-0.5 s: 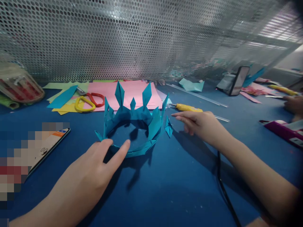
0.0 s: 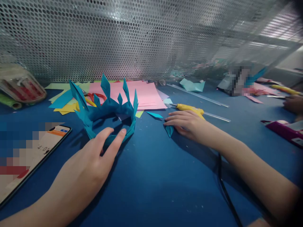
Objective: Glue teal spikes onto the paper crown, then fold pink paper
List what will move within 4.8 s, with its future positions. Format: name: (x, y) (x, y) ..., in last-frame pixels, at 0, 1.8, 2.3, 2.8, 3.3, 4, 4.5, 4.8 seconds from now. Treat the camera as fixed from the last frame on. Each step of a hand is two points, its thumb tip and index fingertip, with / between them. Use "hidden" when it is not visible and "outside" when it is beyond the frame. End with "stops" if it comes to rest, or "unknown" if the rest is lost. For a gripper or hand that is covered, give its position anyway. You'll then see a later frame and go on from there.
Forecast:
folded teal paper spike: (169, 130) (134, 157) (131, 157) (131, 155) (129, 156) stops
yellow hot glue gun: (192, 110) (192, 112) (196, 99) (173, 132) (168, 145) stops
left hand: (103, 150)/(122, 132) (133, 167)/(128, 159) (130, 157)/(127, 165) (133, 157)/(129, 159) (133, 158)/(130, 158) (132, 160)/(132, 158) (134, 160)/(132, 167) (133, 159)/(132, 165)
right hand: (174, 126)/(163, 127) (188, 119)/(198, 121) (190, 112)/(192, 115) (168, 142)/(169, 142) (164, 146)/(169, 144) (168, 145)/(171, 146) (166, 144)/(168, 142) (167, 145)/(169, 143)

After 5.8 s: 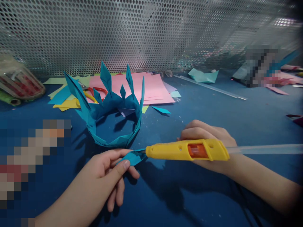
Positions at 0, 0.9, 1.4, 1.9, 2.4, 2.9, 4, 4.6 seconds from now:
folded teal paper spike: (134, 157) (136, 155) (136, 153) (139, 156) (146, 166) (146, 166) (143, 174) (142, 175)
yellow hot glue gun: (188, 151) (204, 148) (193, 123) (198, 118) (203, 113) stops
left hand: (139, 162)/(136, 163) (131, 157)/(133, 159) (129, 155)/(129, 160) (134, 158)/(132, 154) (146, 167)/(143, 165) (142, 172)/(141, 176) (146, 181)/(142, 190) (145, 182)/(144, 193)
right hand: (180, 144)/(181, 140) (192, 140)/(190, 139) (192, 130)/(190, 129) unknown

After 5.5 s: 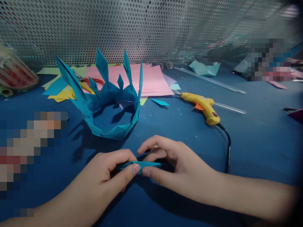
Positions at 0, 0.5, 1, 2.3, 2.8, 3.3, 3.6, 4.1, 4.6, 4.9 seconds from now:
folded teal paper spike: (140, 165) (143, 170) (145, 171) (131, 168) (140, 167) (134, 176) (133, 178) (140, 173) (142, 175) (135, 184)
left hand: (140, 166)/(134, 179) (139, 168)/(139, 187) (146, 170)/(143, 183) (141, 175)/(135, 165) (142, 169)/(133, 162) (138, 158)/(130, 159) (130, 145)/(132, 151) (141, 163)/(140, 172) (133, 163)/(136, 180) (126, 155)/(130, 172)
right hand: (143, 172)/(140, 162) (147, 174)/(148, 177) (149, 173)/(154, 180) (150, 165)/(144, 170) (154, 160)/(142, 161) (158, 160)/(142, 162) (158, 157)/(142, 162) (160, 153)/(145, 158) (158, 155)/(143, 160) (157, 162)/(143, 166)

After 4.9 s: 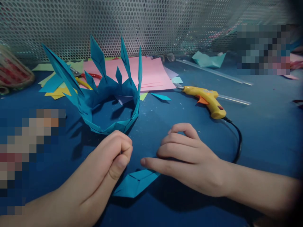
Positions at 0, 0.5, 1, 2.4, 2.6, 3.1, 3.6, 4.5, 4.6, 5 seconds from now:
folded teal paper spike: (136, 182) (144, 138) (149, 119) (143, 131) (143, 131) (147, 124) (145, 128) (122, 145) (120, 142) (124, 139)
left hand: (125, 152)/(130, 169) (118, 151)/(107, 180) (146, 187)/(135, 199) (135, 150)/(137, 152) (136, 150)/(137, 159) (144, 172)/(138, 167) (140, 151)/(134, 169) (129, 144)/(121, 159) (123, 140)/(114, 159) (124, 139)/(122, 151)
right hand: (158, 159)/(143, 163) (165, 134)/(152, 134) (157, 129)/(159, 147) (154, 143)/(147, 157) (154, 143)/(147, 156) (155, 137)/(148, 154) (155, 141)/(146, 156) (160, 134)/(165, 135) (175, 109)/(190, 111) (198, 104)/(206, 96)

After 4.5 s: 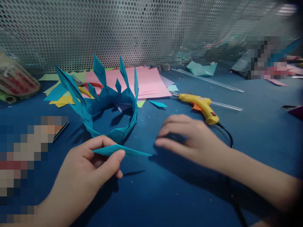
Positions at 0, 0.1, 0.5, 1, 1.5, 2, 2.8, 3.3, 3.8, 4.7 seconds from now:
yellow hot glue gun: (198, 103) (198, 103) (194, 102) (193, 94) (193, 117) (191, 124) (191, 124) (193, 124) stops
left hand: (127, 150)/(119, 163) (122, 146)/(113, 164) (123, 145)/(121, 156) (129, 146)/(122, 158) (131, 147)/(124, 153) (130, 145)/(125, 158) (128, 147)/(123, 159) (129, 145)/(124, 158) (130, 145)/(123, 156) (129, 143)/(123, 153)
right hand: (156, 140)/(161, 141) (171, 116)/(184, 118) (193, 111)/(200, 103) (191, 110)/(194, 108) (173, 128)/(188, 119) (170, 127)/(189, 126) (172, 126)/(187, 128) (172, 126)/(188, 126) (176, 125)/(189, 126) (171, 128)/(190, 128)

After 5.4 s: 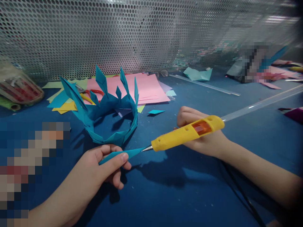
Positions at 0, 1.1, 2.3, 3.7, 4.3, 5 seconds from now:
yellow hot glue gun: (190, 132) (190, 127) (181, 132) (173, 127) (169, 126) (194, 100)
right hand: (171, 131)/(186, 133) (173, 132)/(187, 133) (170, 137)/(179, 136) (168, 143)/(171, 141) (164, 140)/(170, 132) (187, 107)/(198, 98)

